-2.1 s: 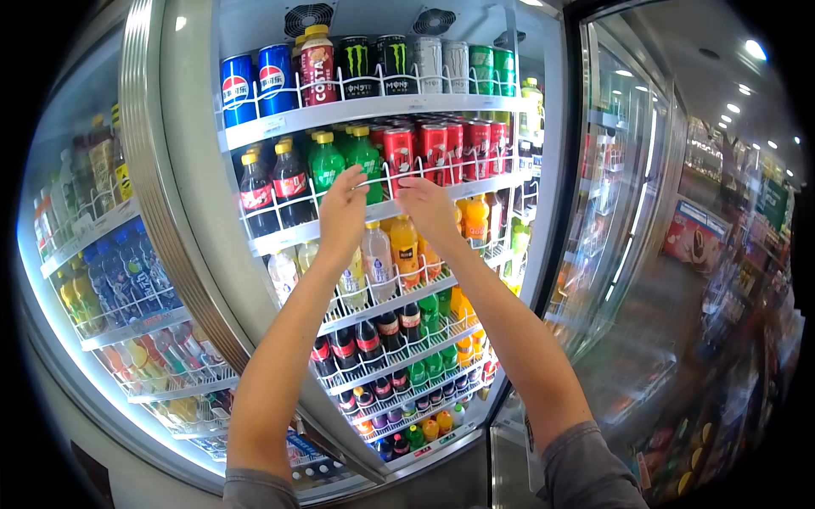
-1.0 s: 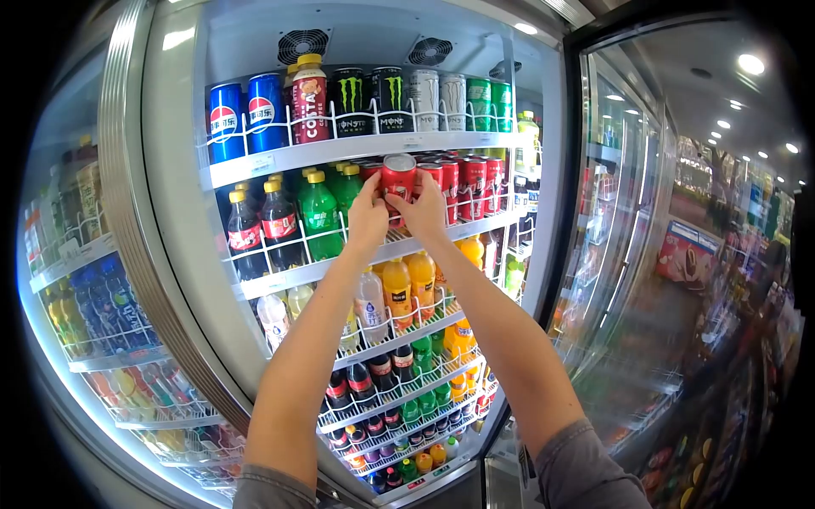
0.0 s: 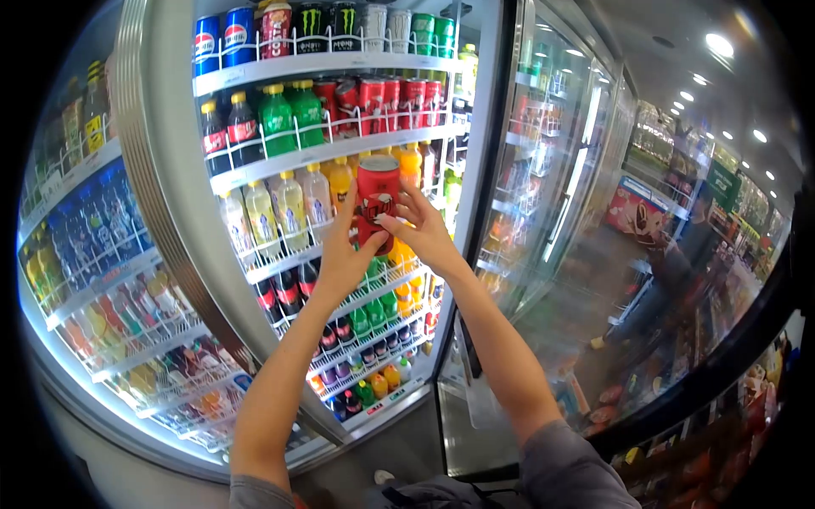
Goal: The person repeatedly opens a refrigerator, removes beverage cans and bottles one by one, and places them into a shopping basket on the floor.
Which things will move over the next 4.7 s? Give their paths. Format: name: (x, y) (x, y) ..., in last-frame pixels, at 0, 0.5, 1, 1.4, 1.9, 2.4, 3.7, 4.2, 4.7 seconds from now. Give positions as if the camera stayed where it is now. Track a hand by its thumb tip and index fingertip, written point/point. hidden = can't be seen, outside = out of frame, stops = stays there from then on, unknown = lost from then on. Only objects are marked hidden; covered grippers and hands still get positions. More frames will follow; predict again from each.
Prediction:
red Coca-Cola can with black lettering: (377, 204) (299, 349) (191, 460) outside outside outside outside outside hidden
left hand: (381, 236)/(351, 184) (320, 382)/(276, 345) (207, 480)/(180, 458) outside outside outside outside outside (211, 434)/(207, 425)
right hand: (385, 220)/(398, 183) (312, 372)/(306, 318) (195, 473)/(180, 437) outside/(159, 502) outside outside outside outside (234, 414)/(226, 401)

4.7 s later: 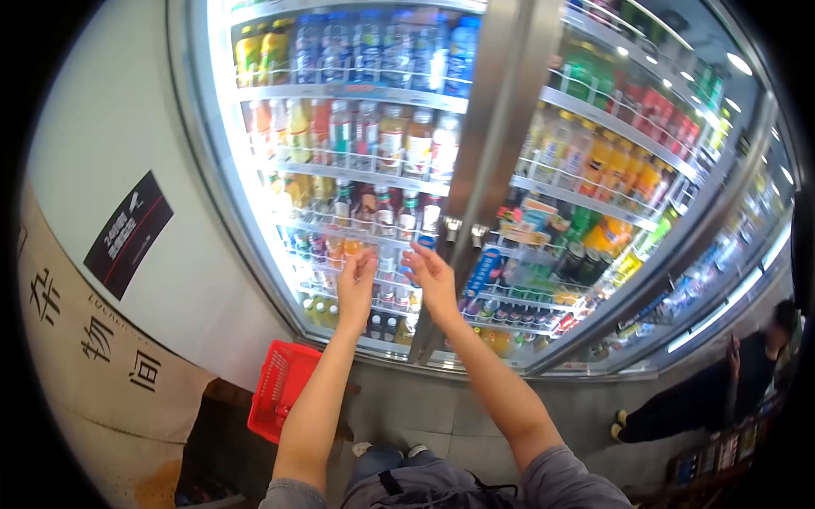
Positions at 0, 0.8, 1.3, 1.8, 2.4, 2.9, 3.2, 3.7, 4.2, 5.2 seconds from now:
red Coca-Cola can with black lettering: (651, 106) (651, 106) (651, 106) (651, 106) (651, 106) (651, 106) (651, 106) (651, 106) (651, 106) (664, 93)
glass refrigerator door with metal frame: (592, 216) (592, 216) (593, 217) (614, 257) (632, 311) (742, 334) stops
left hand: (372, 261)/(371, 252) (437, 251)/(438, 244) (404, 262)/(411, 255) (484, 270)/(495, 271) (539, 416)/(547, 409) (579, 251)/(588, 245) (612, 166)/(618, 164) (642, 106)/(644, 100) (643, 105)/(638, 93) (645, 103)/(642, 87)
right hand: (415, 258)/(411, 245) (482, 242)/(483, 246) (476, 241)/(475, 253) (514, 322)/(515, 326) (560, 385)/(578, 351) (620, 256)/(625, 241) (642, 179)/(642, 172) (657, 134)/(660, 131) (663, 106)/(669, 107) (655, 93)/(676, 91)

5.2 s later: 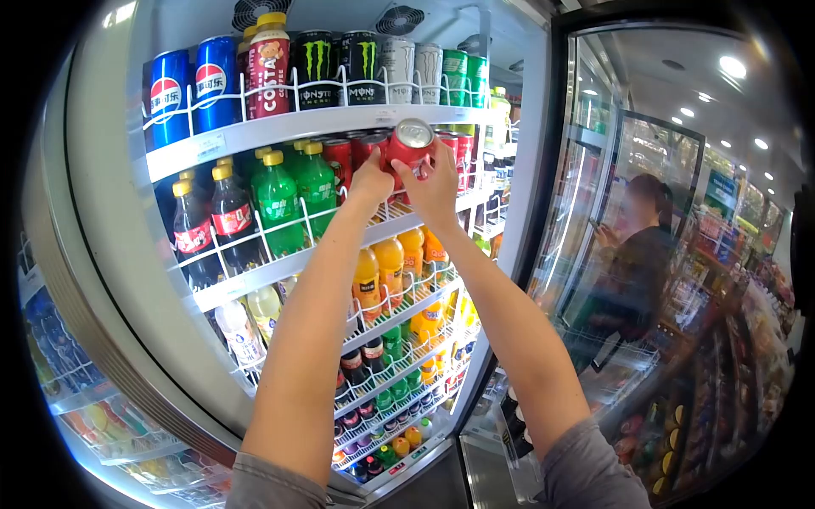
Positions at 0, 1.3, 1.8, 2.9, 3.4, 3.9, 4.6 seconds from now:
red Coca-Cola can with black lettering: (409, 153) (458, 312) (438, 408) (158, 508) hidden hidden outside
left hand: (389, 174)/(377, 149) (459, 339)/(429, 281) (449, 440)/(397, 380) outside/(133, 502) unknown
right hand: (396, 162)/(427, 135) (479, 318)/(481, 272) (462, 431)/(457, 370) outside/(141, 493) unknown

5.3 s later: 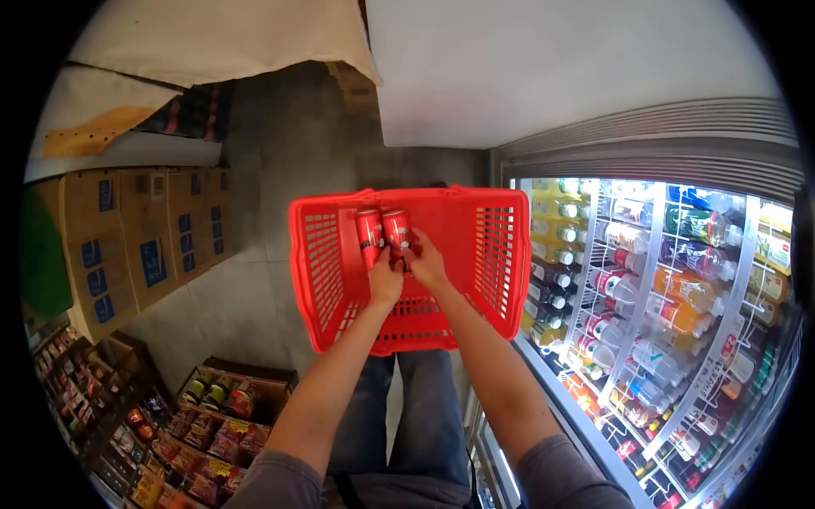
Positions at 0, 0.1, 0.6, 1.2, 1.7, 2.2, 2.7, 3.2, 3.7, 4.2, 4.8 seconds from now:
left hand: (399, 261)/(388, 245) (397, 264)/(386, 248) (402, 281)/(395, 260) (680, 475)/(696, 442) unknown
right hand: (405, 249)/(415, 227) (402, 250)/(413, 228) (447, 280)/(452, 258) (690, 486)/(704, 453) unknown

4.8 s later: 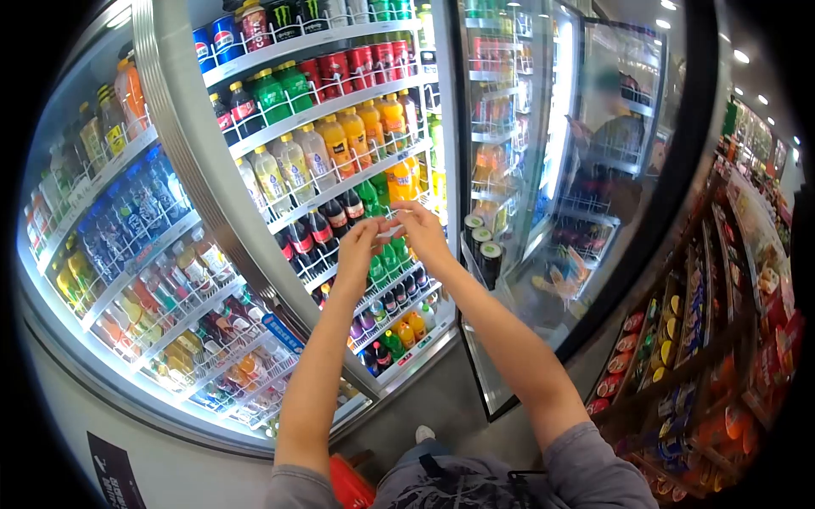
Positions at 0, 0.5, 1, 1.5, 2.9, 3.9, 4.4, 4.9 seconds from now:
red Coca-Cola can with white lettering: (362, 67) (362, 67) (362, 67) (362, 67) (367, 64) (321, 188) (264, 305) (214, 382)
left hand: (374, 223)/(384, 222) (340, 120)/(345, 115) (337, 75)/(338, 71) (347, 63)/(347, 57) (371, 81)/(352, 52) (333, 207)/(299, 176) (255, 324)/(238, 299) (215, 397)/(196, 384)
right hand: (400, 215)/(392, 207) (379, 118)/(380, 120) (368, 89)/(373, 89) (363, 63)/(368, 55) (370, 59)/(380, 54) (330, 190)/(331, 159) (273, 305)/(264, 276) (219, 382)/(205, 359)

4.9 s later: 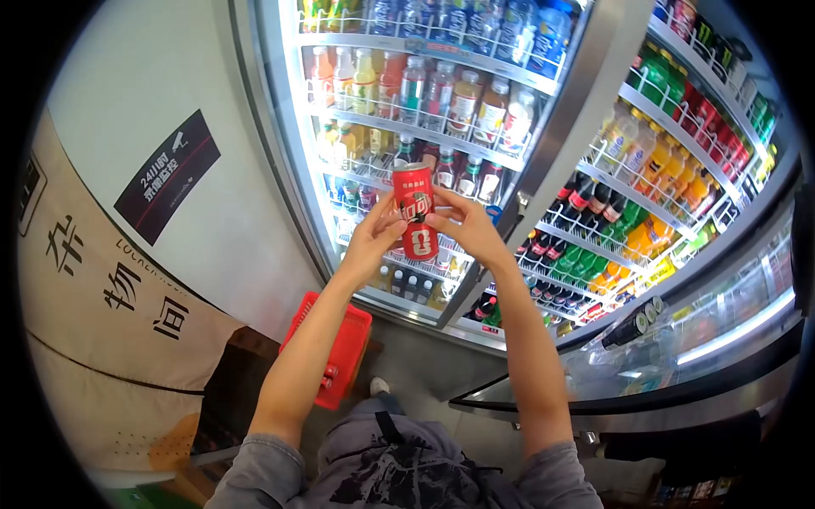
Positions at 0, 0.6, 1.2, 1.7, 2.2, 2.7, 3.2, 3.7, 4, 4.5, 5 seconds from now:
red Coca-Cola can with white lettering: (415, 211) (286, 256) (283, 325) (317, 346) (321, 349) (322, 347) hidden hidden hidden hidden hidden
glass refrigerator door with metal frame: (675, 337) (675, 337) (675, 337) (675, 337) (675, 337) (675, 337) (675, 337) (675, 337) (675, 337) (682, 220) (689, 231)
left hand: (403, 225)/(391, 192) (284, 268)/(274, 252) (282, 332)/(277, 330) (319, 352)/(318, 354) (326, 353)/(323, 355) (331, 352)/(324, 354) (311, 325)/(310, 322) (365, 209)/(371, 203) (465, 201)/(473, 197) (494, 238)/(502, 232) (460, 272)/(466, 263)
right hand: (427, 221)/(431, 187) (294, 257)/(291, 239) (288, 326)/(285, 315) (319, 346)/(319, 338) (323, 348)/(322, 341) (326, 346)/(325, 339) (319, 307)/(319, 305) (383, 215)/(379, 210) (503, 215)/(500, 206) (546, 227)/(545, 228) (547, 224)/(530, 239)

